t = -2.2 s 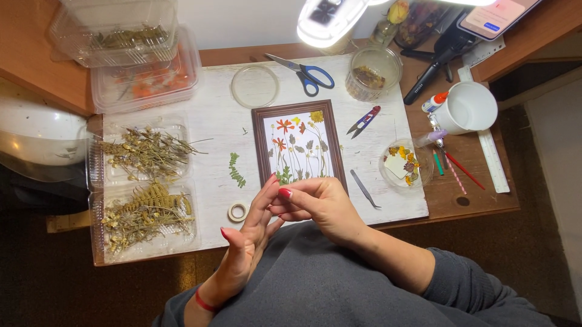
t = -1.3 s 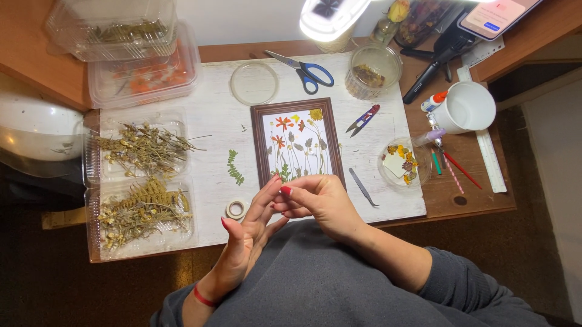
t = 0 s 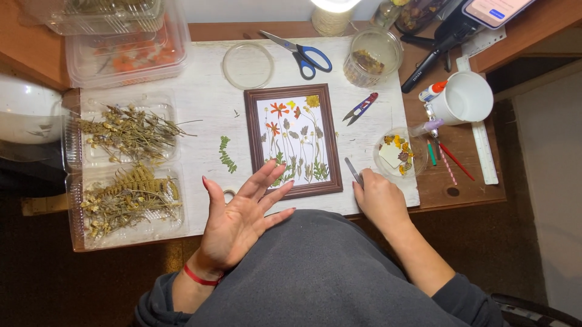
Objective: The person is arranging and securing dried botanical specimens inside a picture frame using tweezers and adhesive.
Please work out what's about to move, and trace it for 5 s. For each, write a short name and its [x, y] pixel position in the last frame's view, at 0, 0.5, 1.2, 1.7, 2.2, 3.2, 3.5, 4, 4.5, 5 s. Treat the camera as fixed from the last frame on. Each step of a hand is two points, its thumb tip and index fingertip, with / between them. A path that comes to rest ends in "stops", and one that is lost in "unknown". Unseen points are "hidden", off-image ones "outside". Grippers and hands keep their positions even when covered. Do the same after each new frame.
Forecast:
metal tweezers: [356, 176] [379, 176] [380, 194] [396, 177] [385, 177] [348, 167] [339, 165] [343, 165] [339, 169] [339, 107]
left hand: [203, 180]/[276, 163] [211, 183]/[279, 166] [234, 195]/[289, 175] [214, 182]/[288, 172] [218, 183]/[291, 174] [224, 182]/[292, 172] [224, 182]/[292, 173] [229, 183]/[294, 174] [232, 180]/[285, 165] [277, 146]/[273, 134]
right hand: [355, 184]/[366, 183] [363, 184]/[369, 182] [336, 188]/[340, 175] [322, 174]/[315, 171] [317, 176]/[313, 170] [318, 167]/[316, 162] [314, 169]/[312, 163] [315, 169]/[314, 165] [315, 170]/[314, 166] [335, 124]/[334, 122]

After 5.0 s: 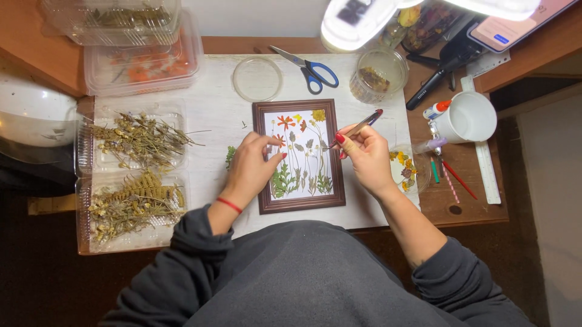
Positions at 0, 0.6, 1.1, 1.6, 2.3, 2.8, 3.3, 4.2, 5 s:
metal tweezers: [350, 133] [349, 125] [346, 126] [338, 124] [313, 106] [314, 102] [305, 103] [298, 109] [321, 104]
left hand: [283, 157]/[279, 144] [291, 144]/[287, 123] [291, 145]/[288, 124] [289, 145]/[286, 129] [291, 145]/[286, 134] [286, 156]/[284, 147] [296, 168]/[294, 153] [305, 170]/[292, 147] [291, 147]/[286, 133]
right hand: [341, 137]/[340, 135] [340, 131]/[340, 129] [335, 132]/[334, 129] [328, 131]/[327, 128] [311, 114]/[311, 106] [308, 109]/[309, 103] [302, 111]/[302, 104] [295, 118]/[294, 112] [316, 114]/[315, 108]

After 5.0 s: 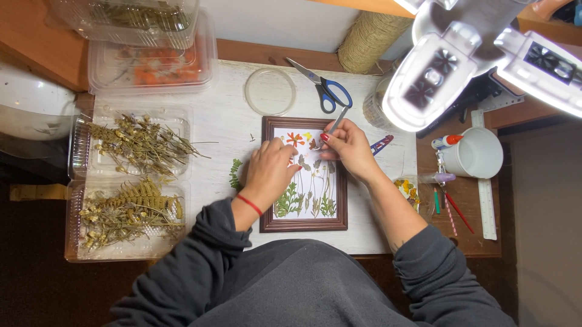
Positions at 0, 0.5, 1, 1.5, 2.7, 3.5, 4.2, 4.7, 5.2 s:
metal tweezers: [333, 128] [342, 131] [339, 131] [332, 127] [300, 126] stops
right hand: [327, 137]/[326, 130] [337, 139]/[336, 132] [335, 139]/[334, 132] [328, 135]/[327, 129] [302, 136]/[306, 129] stops

